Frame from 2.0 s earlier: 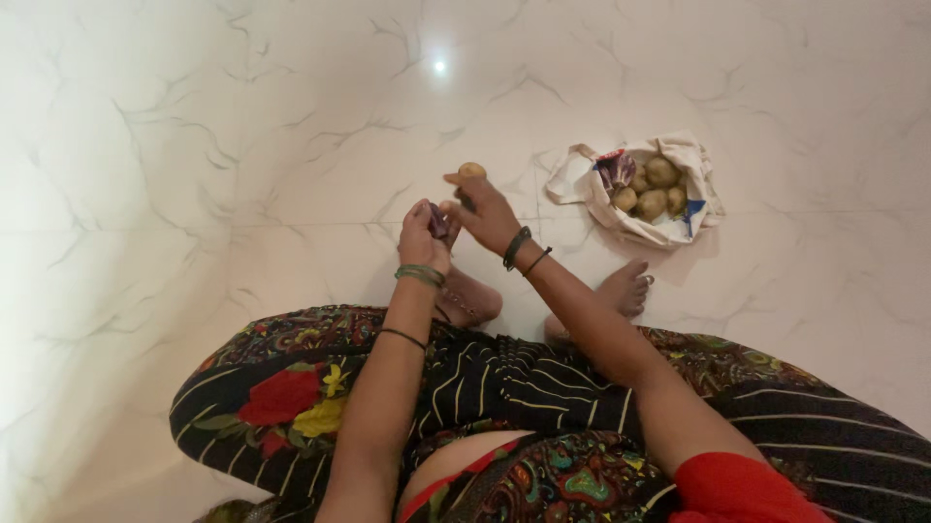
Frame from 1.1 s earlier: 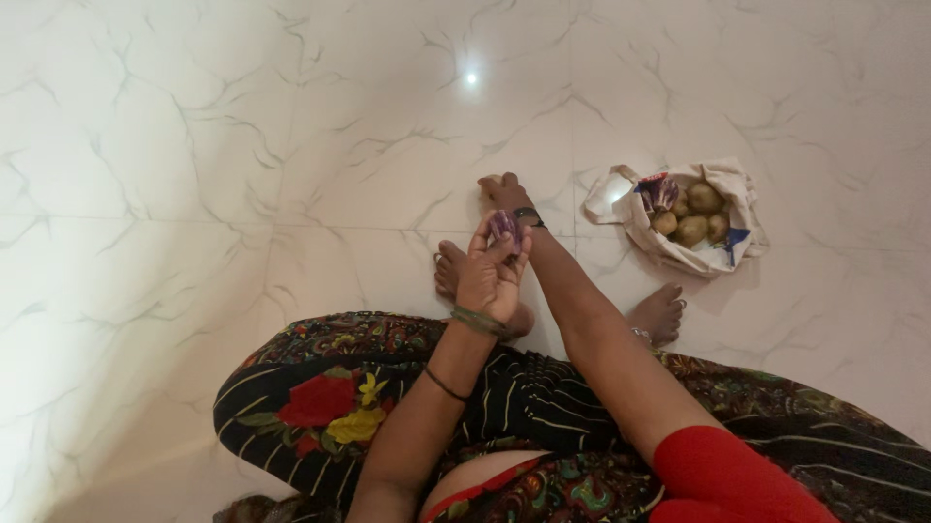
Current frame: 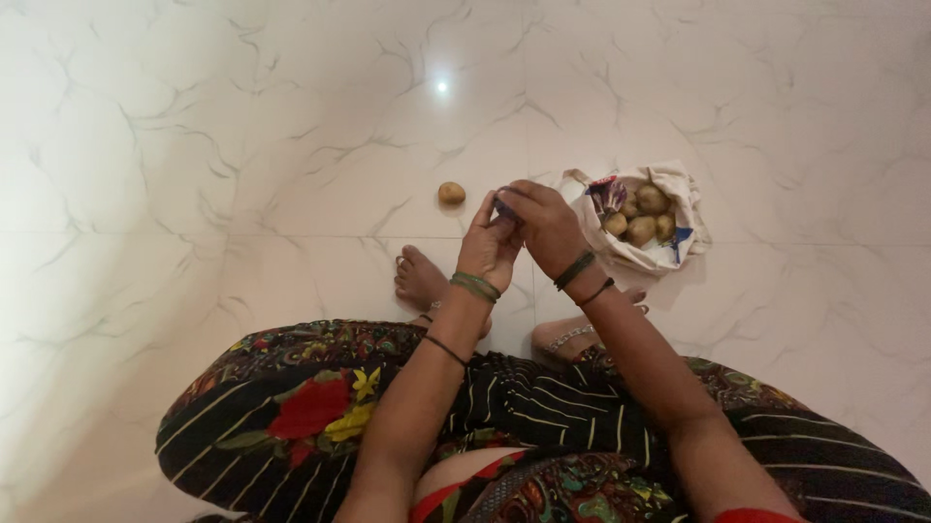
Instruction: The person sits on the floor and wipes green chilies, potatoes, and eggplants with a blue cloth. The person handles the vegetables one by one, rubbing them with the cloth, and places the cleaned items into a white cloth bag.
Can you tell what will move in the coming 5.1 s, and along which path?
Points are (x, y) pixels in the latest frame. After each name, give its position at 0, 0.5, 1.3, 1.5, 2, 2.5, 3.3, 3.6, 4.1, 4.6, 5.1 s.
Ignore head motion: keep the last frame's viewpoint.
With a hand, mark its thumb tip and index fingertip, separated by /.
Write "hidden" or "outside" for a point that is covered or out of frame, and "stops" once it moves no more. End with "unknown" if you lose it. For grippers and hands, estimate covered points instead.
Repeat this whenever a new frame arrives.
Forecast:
small purple eggplant: (502, 212) (514, 199) (528, 204) (517, 203) (489, 201) (500, 207) (518, 215) (485, 206) (484, 202) (481, 194) (490, 185)
blue cloth: (503, 200) (515, 185) (529, 190) (500, 202) (494, 198) (488, 209) (518, 188) (493, 206) (492, 206) (491, 207) (501, 193)
left hand: (511, 215)/(501, 188) (515, 202)/(508, 178) (533, 211)/(524, 190) (503, 216)/(496, 199) (498, 212)/(488, 190) (476, 210)/(485, 206) (500, 205)/(508, 198) (475, 203)/(484, 197) (472, 202)/(482, 194) (468, 195)/(480, 187) (475, 184)/(483, 179)
right hand: (522, 211)/(505, 192) (540, 198)/(524, 180) (546, 209)/(533, 188) (517, 223)/(503, 207) (517, 219)/(500, 206) (510, 227)/(492, 213) (535, 199)/(519, 182) (509, 223)/(496, 215) (509, 221)/(497, 215) (508, 218)/(498, 214) (522, 207)/(507, 197)

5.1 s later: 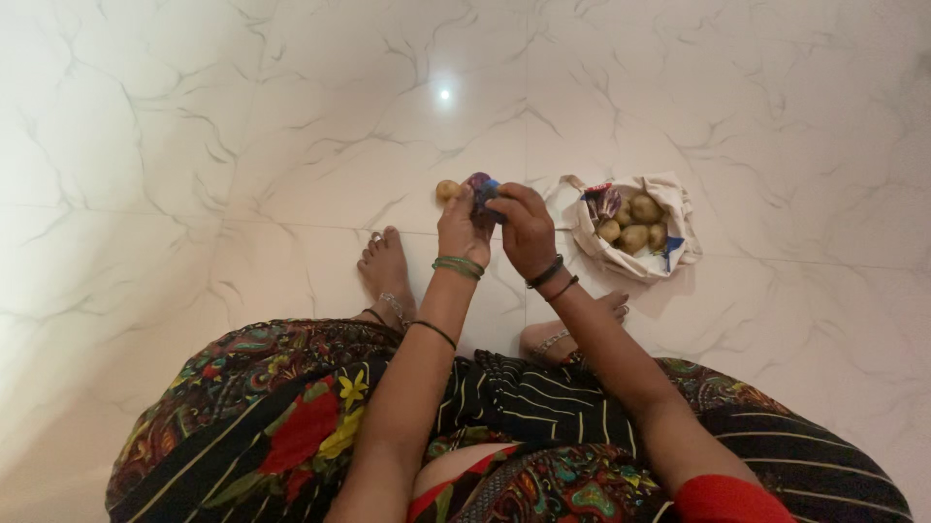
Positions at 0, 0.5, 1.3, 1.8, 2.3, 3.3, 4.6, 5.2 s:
small purple eggplant: (479, 189) (493, 210) (474, 194) (469, 192) (467, 193) (470, 193) (467, 195) (476, 189)
blue cloth: (489, 198) (503, 187) (480, 204) (473, 209) (477, 207) (477, 202) (470, 214) (483, 201)
left hand: (464, 187)/(472, 182) (480, 188)/(489, 182) (459, 191)/(474, 185) (453, 194)/(465, 190) (454, 195)/(461, 192) (454, 192)/(466, 188) (452, 204)/(460, 193) (473, 199)/(465, 183)
right hand: (509, 213)/(494, 203) (522, 205)/(510, 187) (499, 215)/(486, 208) (491, 220)/(475, 212) (492, 223)/(476, 209) (488, 220)/(472, 205) (488, 230)/(473, 221) (500, 211)/(483, 198)

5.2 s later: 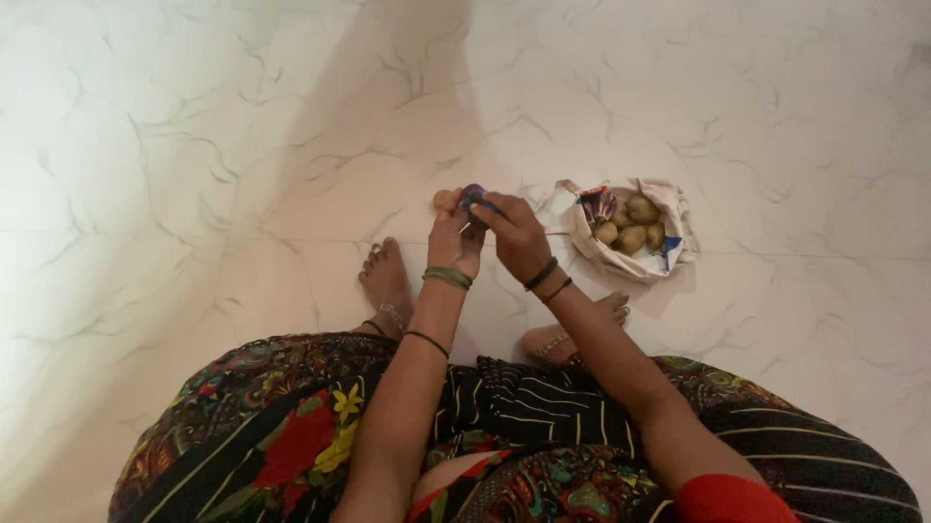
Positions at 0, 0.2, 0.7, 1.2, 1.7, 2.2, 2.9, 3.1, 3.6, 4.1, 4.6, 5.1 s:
small purple eggplant: (473, 196) (499, 211) (500, 209) (484, 219) (474, 228) (471, 223) (499, 220) (487, 215) (489, 211) (492, 219) (487, 221) (484, 218)
blue cloth: (479, 208) (503, 185) (498, 187) (482, 199) (476, 209) (473, 210) (499, 194) (490, 194) (490, 187) (493, 193) stops
left hand: (469, 207)/(462, 191) (494, 209)/(492, 186) (498, 209)/(499, 191) (472, 210)/(480, 210) (460, 206)/(470, 208) (457, 204)/(468, 206) (487, 210)/(492, 197) (476, 207)/(481, 194) (475, 205)/(487, 192) (474, 203)/(485, 209) (468, 203)/(481, 207) (465, 201)/(476, 205)
right hand: (496, 217)/(479, 205) (522, 199)/(505, 178) (520, 202)/(503, 184) (503, 215)/(488, 201) (495, 223)/(479, 207) (490, 227)/(476, 216) (518, 207)/(505, 191) (507, 215)/(492, 200) (510, 209)/(495, 192) (514, 208)/(498, 188) (509, 209)/(493, 194) (506, 209)/(491, 195)

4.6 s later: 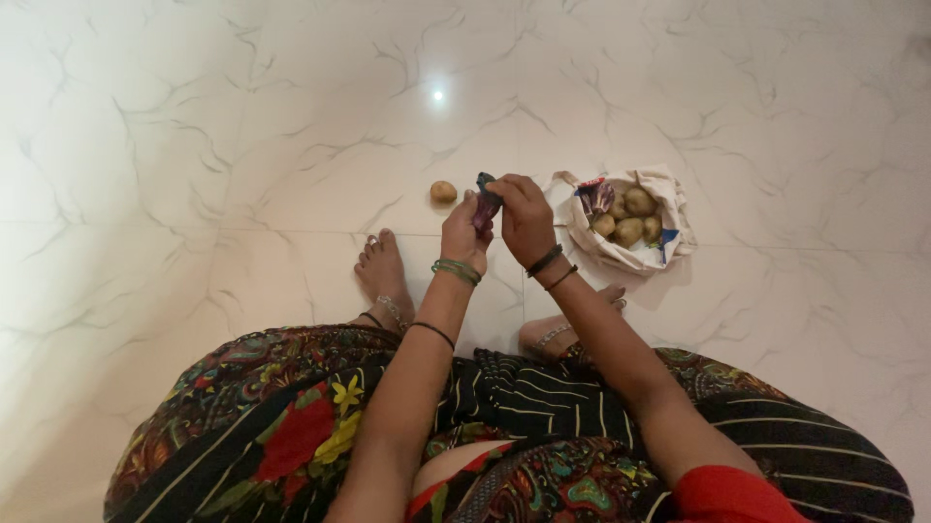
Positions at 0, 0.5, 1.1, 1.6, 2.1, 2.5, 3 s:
small purple eggplant: (484, 212) (482, 209) (483, 210) (500, 202) (485, 196) (504, 201) (493, 213)
blue cloth: (487, 186) (484, 185) (485, 188) (508, 178) (497, 189) (513, 181) (504, 182)
left hand: (465, 194)/(478, 197) (463, 192)/(474, 196) (466, 180)/(478, 185) (486, 178)/(499, 177) (468, 180)/(482, 178) (485, 181)/(499, 183) (478, 183)/(488, 191)
right hand: (507, 199)/(491, 184) (504, 200)/(489, 185) (503, 207)/(489, 194) (525, 203)/(512, 185) (514, 210)/(500, 197) (528, 199)/(518, 180) (516, 204)/(505, 182)

